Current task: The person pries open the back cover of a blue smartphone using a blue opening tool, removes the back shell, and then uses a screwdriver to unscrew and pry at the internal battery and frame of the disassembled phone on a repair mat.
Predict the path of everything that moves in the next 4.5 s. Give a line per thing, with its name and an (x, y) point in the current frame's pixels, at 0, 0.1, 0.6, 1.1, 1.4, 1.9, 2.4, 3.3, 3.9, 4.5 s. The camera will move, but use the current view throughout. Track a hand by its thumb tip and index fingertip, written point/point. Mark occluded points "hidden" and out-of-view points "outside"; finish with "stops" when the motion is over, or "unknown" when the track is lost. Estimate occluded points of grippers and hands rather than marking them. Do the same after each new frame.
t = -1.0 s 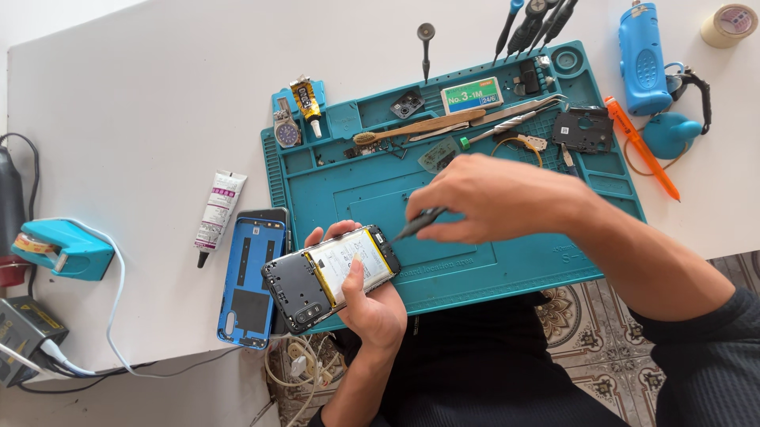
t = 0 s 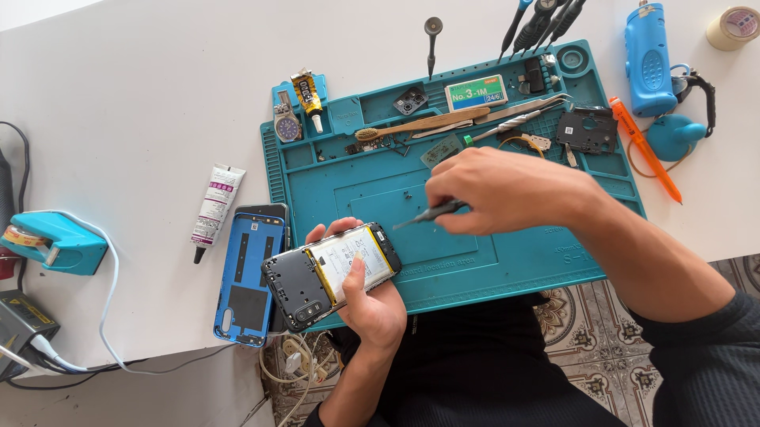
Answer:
opened smartphone with exposed battery: (332, 275) (332, 275) (332, 275) (332, 276) (330, 279) (325, 272) (320, 273) (309, 289) stops
dark grey precision screwdriver: (435, 212) (445, 205) (457, 206) (457, 205) (456, 203) (428, 234) (428, 243) (413, 238) stops
left hand: (359, 261)/(321, 225) (359, 262)/(320, 226) (358, 261)/(320, 225) (358, 261)/(322, 225) (358, 264)/(322, 227) (306, 267)/(308, 232) (297, 271)/(302, 235) (307, 271)/(290, 245) (317, 266)/(293, 242) (334, 264)/(298, 237)
right hand: (443, 223)/(445, 211) (452, 216)/(444, 196) (471, 221)/(421, 196) (470, 219)/(414, 199) (466, 221)/(415, 189) (431, 251)/(400, 243) (434, 260)/(410, 257) (408, 259)/(403, 249) (407, 258)/(405, 249) (407, 262)/(413, 248)

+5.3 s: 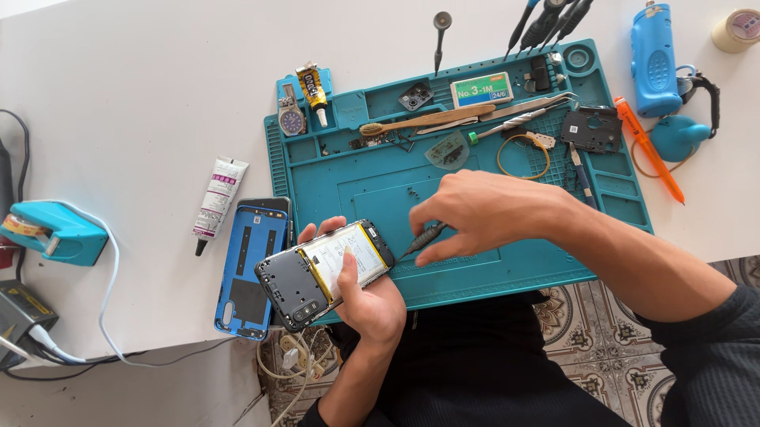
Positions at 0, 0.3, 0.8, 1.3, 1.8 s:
opened smartphone with exposed battery: (325, 274) (328, 275) (342, 274) (327, 282) (325, 279)
dark grey precision screwdriver: (425, 238) (429, 235) (443, 244) (432, 242) (426, 243)
left hand: (347, 254)/(309, 225) (351, 255)/(312, 226) (367, 257)/(325, 228) (352, 264)/(311, 234) (348, 262)/(308, 232)
right hand: (424, 257)/(420, 236) (419, 257)/(425, 242) (445, 262)/(420, 231) (422, 272)/(425, 220) (421, 277)/(417, 207)

